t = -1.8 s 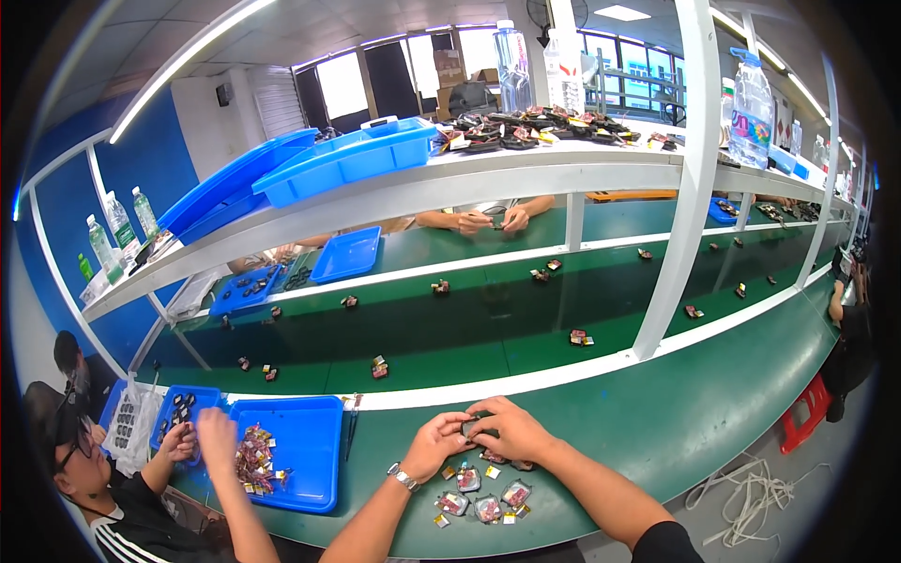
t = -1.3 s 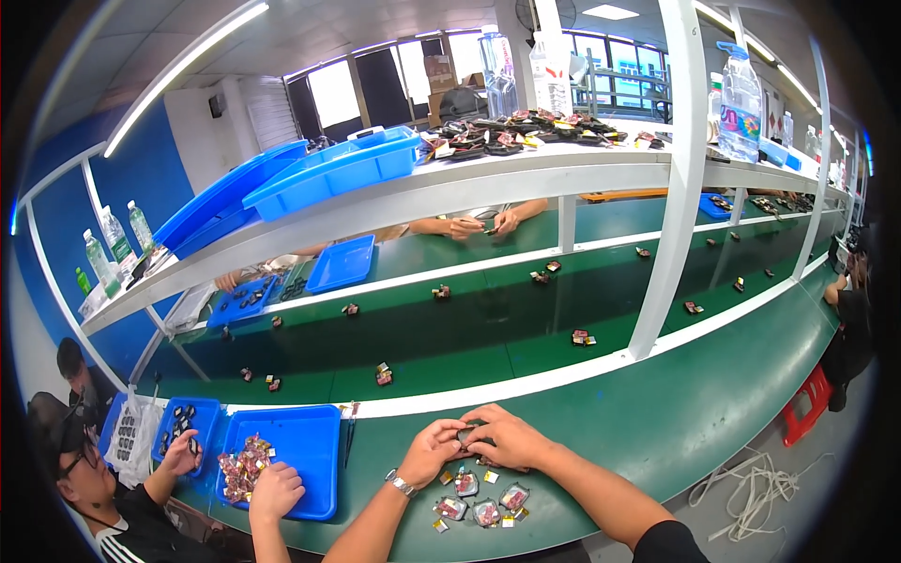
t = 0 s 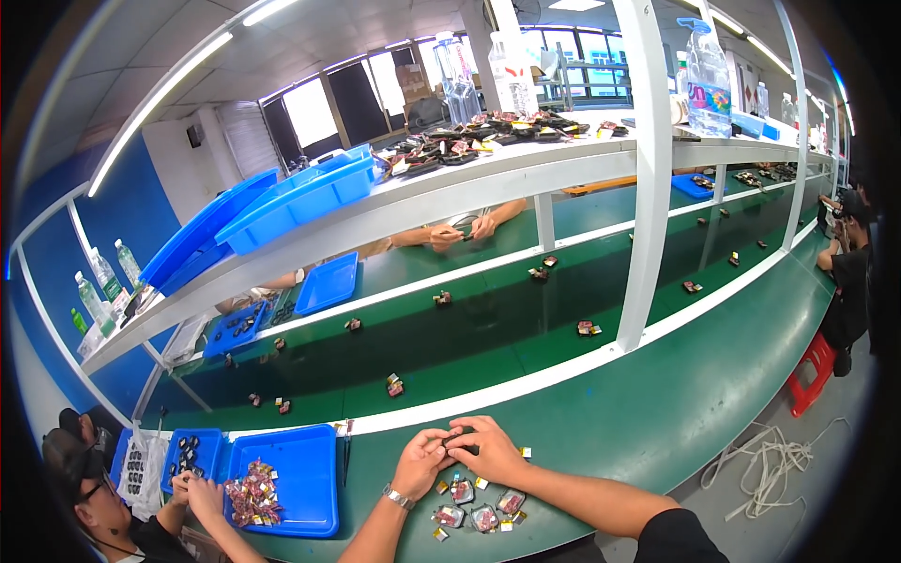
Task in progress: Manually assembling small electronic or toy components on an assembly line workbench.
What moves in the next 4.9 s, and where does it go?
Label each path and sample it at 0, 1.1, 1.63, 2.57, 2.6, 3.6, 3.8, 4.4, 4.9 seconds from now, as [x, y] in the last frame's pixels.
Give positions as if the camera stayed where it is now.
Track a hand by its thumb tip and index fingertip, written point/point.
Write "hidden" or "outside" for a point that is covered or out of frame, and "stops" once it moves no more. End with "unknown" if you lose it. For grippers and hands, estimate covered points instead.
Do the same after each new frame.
small black component with red wires and yellow tag: [453, 438] [447, 439] [444, 440] [449, 435] [454, 425] [530, 351] stops
small black component with red wires and yellow tag: [396, 386] [396, 386] [396, 386] [396, 386] [396, 386] [368, 466] [379, 467] [396, 451] [404, 451]
left hand: [443, 447]/[445, 435] [443, 443]/[443, 429] [446, 442]/[446, 429] [442, 443]/[441, 426] [439, 440]/[437, 423] [429, 430]/[452, 430] [451, 443]/[466, 438] [452, 449]/[455, 430] [451, 448]/[456, 432]
right hand: [454, 452]/[450, 445] [459, 444]/[455, 436] [457, 444]/[454, 437] [465, 426]/[464, 419] [466, 420]/[466, 413] [472, 449]/[453, 420] [471, 453]/[454, 430] [465, 452]/[461, 446] [462, 453]/[459, 446]

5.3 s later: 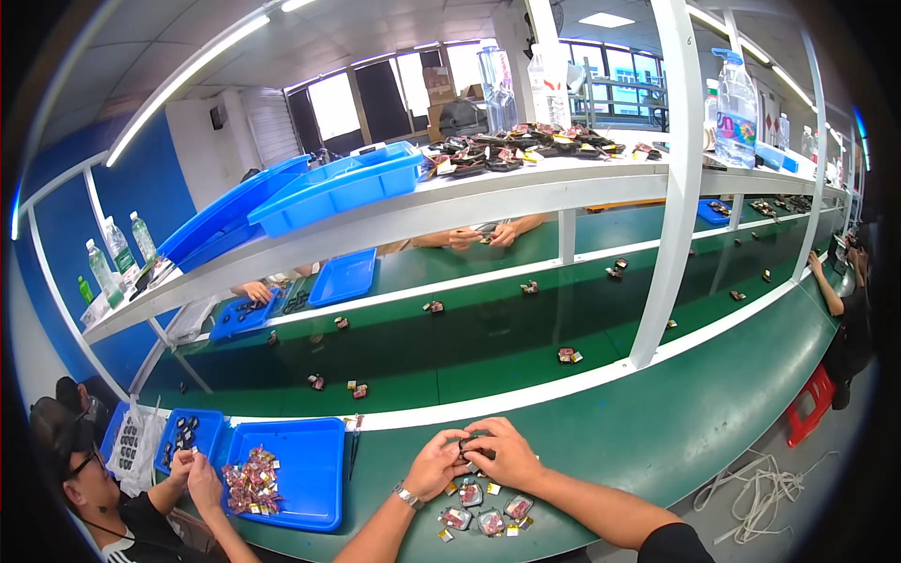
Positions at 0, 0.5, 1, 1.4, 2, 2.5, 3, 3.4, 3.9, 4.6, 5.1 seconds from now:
small black component with red wires and yellow tag: [465, 448] [471, 443] [482, 438] [487, 442] [478, 438] [482, 441] [496, 430] [495, 375] [572, 351] stops
small black component with red wires and yellow tag: [359, 390] [359, 390] [359, 390] [359, 390] [359, 390] [359, 390] [359, 390] [359, 390] [391, 390] [441, 457] [428, 452]
left hand: [457, 447]/[465, 436] [458, 449]/[463, 437] [458, 448]/[461, 437] [456, 446]/[460, 433] [456, 446]/[460, 433] [460, 446]/[462, 437] [464, 451]/[465, 436] [427, 430]/[424, 418] [417, 424]/[416, 419] [456, 441]/[465, 427] [450, 442]/[454, 427]
right hand: [471, 455]/[469, 448] [470, 454]/[464, 445] [469, 454]/[462, 447] [472, 448]/[466, 441] [471, 448]/[471, 442] [468, 448]/[470, 443] [473, 444]/[471, 436] [515, 356]/[522, 348] [420, 388]/[437, 370] [471, 445]/[464, 434] [469, 448]/[462, 440]

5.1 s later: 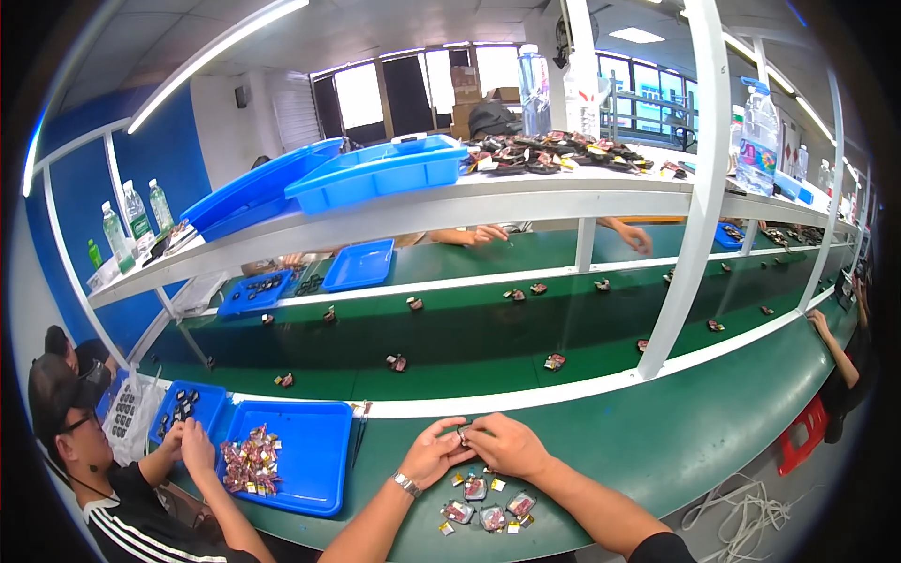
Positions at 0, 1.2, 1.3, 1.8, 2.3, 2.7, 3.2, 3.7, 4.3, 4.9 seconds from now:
small black component with red wires and yellow tag: [463, 435] [479, 432] [479, 434] [487, 433] [488, 432] [495, 429] [490, 424] stops

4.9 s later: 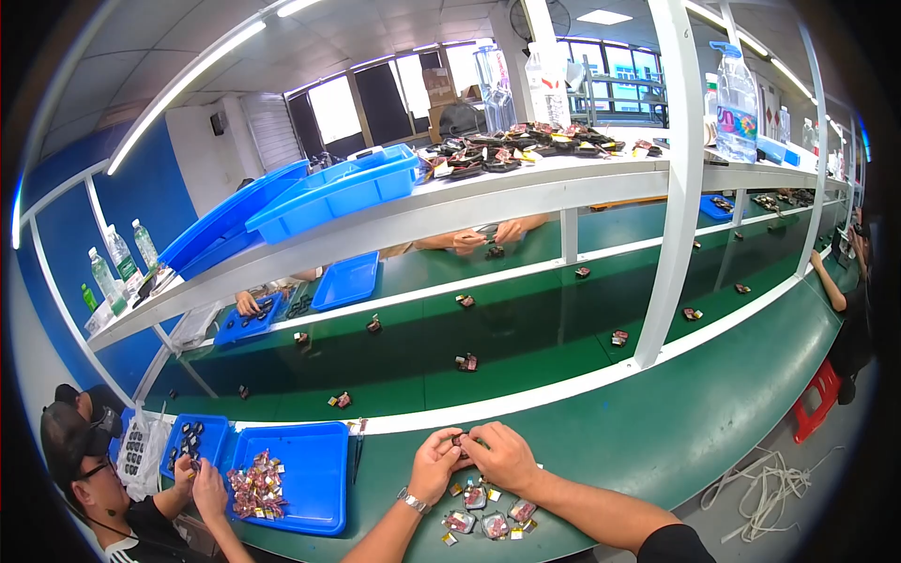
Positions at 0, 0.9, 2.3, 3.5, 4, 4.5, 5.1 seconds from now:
small black component with red wires and yellow tag: [460, 442] [452, 441] [632, 324] stops
small black component with red wires and yellow tag: [467, 362] [467, 362] [460, 464] [467, 451] stops
left hand: [459, 448]/[459, 432] [458, 445]/[456, 432] [457, 444]/[476, 440] [468, 459]/[475, 439] [464, 454]/[471, 440] stops
right hand: [474, 451]/[468, 439] [467, 454]/[463, 441] [481, 469]/[459, 435] [480, 457]/[479, 453] stops

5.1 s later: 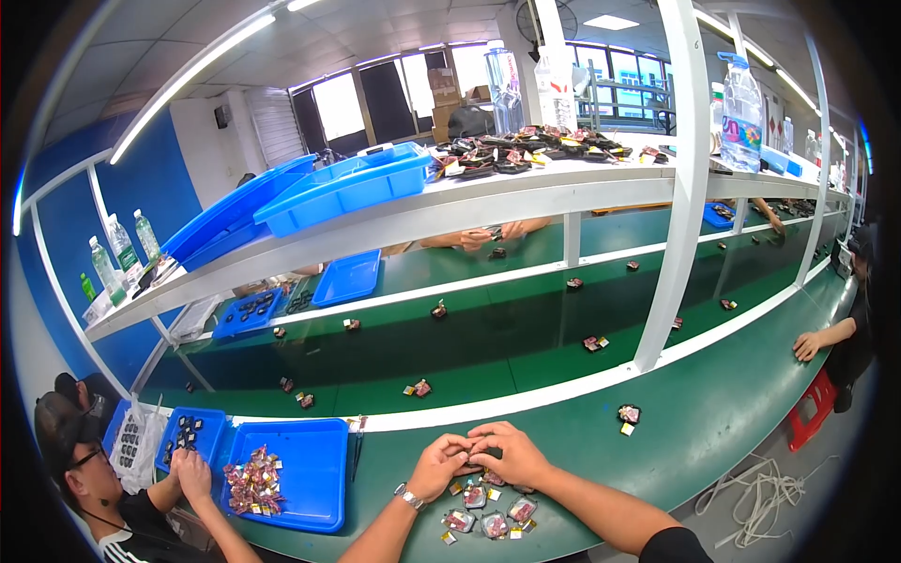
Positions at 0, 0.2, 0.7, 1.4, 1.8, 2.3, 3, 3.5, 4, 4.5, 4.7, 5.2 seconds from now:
small black component with red wires and yellow tag: [470, 449] [478, 446] [480, 444] [520, 431] [515, 426] [571, 422] [554, 397] [512, 419] [525, 411] [490, 433] [493, 433] [467, 445]
left hand: [466, 453]/[469, 446] [469, 452]/[473, 439] [466, 452]/[470, 438] [461, 453]/[460, 438] [457, 455]/[456, 443] [458, 452]/[459, 436] [460, 458]/[464, 444] [459, 450]/[464, 435] [459, 450]/[465, 434] [462, 449]/[469, 434] [464, 449]/[470, 434] [458, 444]/[464, 426]

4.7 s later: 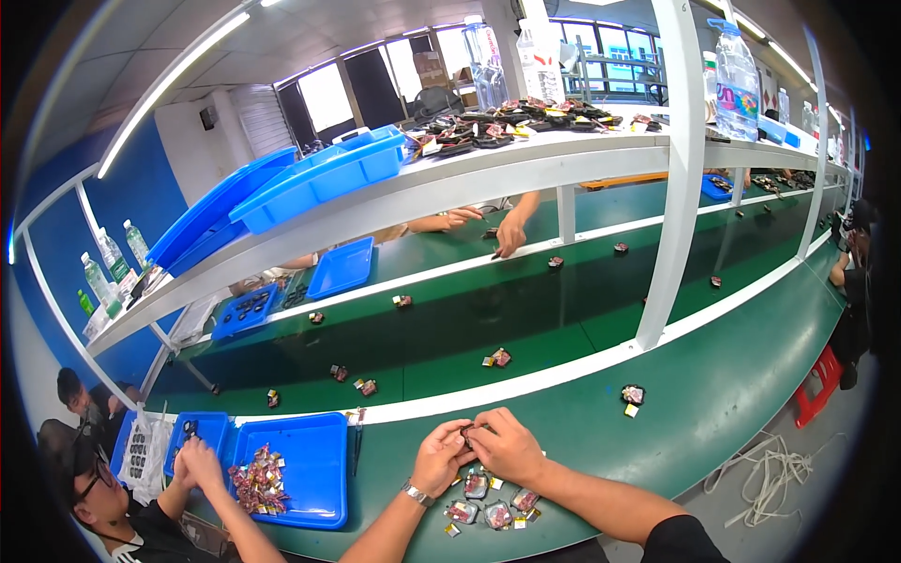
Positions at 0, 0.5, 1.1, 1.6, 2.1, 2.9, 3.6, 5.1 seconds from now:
small black component with red wires and yellow tag: [469, 434] [444, 445] [541, 356] stops
small black component with red wires and yellow tag: [500, 358] [500, 358] [514, 356] [459, 447] [453, 444] [459, 443] [462, 442] [458, 434]
left hand: [461, 438]/[466, 422] [453, 433]/[460, 414] [447, 425]/[452, 412] [456, 428]/[473, 424] [455, 435]/[464, 420] [464, 447]/[469, 424] [459, 438]/[467, 425] [456, 435]/[458, 418]
right hand: [476, 440]/[474, 434] [469, 442]/[466, 428] [521, 355]/[532, 334] [487, 445]/[468, 415] [477, 443]/[468, 431] [475, 444]/[472, 439] [472, 446]/[467, 438] [473, 440]/[465, 430]

